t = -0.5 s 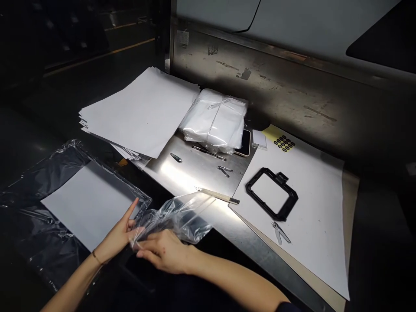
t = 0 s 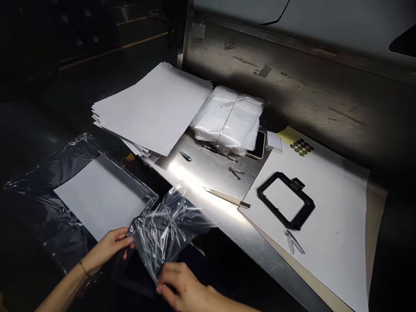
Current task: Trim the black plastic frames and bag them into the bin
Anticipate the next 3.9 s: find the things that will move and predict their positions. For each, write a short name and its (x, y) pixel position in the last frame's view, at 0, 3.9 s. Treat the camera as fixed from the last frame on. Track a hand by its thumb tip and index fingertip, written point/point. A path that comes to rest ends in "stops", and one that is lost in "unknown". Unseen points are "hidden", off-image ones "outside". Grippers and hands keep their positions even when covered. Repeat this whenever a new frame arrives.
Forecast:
black octagonal plastic frame: (285, 200) (260, 259)
silver nail clipper: (292, 242) (317, 245)
clear bag with small black frame: (166, 232) (167, 186)
left hand: (136, 233)/(136, 240) outside/(260, 262)
right hand: (162, 281)/(160, 284) (344, 268)/(338, 246)

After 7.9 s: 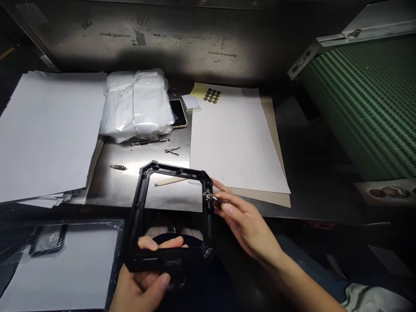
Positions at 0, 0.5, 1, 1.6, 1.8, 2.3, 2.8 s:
black octagonal plastic frame: (170, 219) (190, 254) (185, 257) (186, 260) (188, 261) (188, 259) (190, 258)
silver nail clipper: (213, 199) (217, 218) (186, 278) (183, 278) (183, 276) (187, 259) (188, 272)
left hand: (170, 265)/(158, 252) (168, 267)/(172, 233) (160, 251)/(167, 210) (161, 254)/(167, 213) (163, 255)/(170, 213) (165, 252)/(173, 214) (167, 253)/(174, 210)
right hand: (224, 204)/(215, 198) (226, 225)/(219, 217) (187, 285)/(180, 268) (182, 275)/(185, 283) (194, 282)/(189, 291) (201, 279)/(190, 271) (183, 277)/(179, 264)

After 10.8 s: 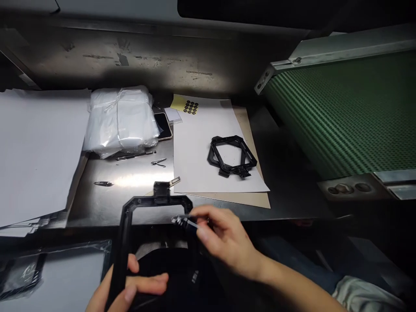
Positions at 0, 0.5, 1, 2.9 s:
black octagonal plastic frame: hidden (126, 235) (85, 257) outside
silver nail clipper: (187, 223) (194, 184) stops
right hand: (195, 216)/(189, 213) (160, 202)/(157, 188) (86, 195)/(94, 194) (92, 225)/(116, 225)

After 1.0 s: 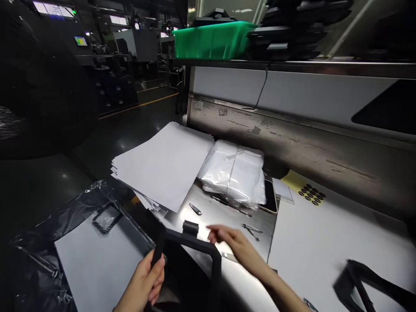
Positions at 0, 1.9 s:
black octagonal plastic frame: (187, 273) outside
left hand: (162, 254)/(164, 265) (147, 298)/(147, 297)
right hand: (217, 226)/(209, 223) (222, 261)/(230, 276)

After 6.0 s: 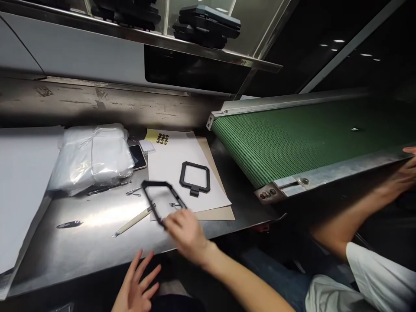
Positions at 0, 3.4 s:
silver nail clipper: (176, 205) outside
black octagonal plastic frame: (164, 204) outside
left hand: (137, 296)/(140, 246) outside
right hand: (168, 227)/(165, 223) outside

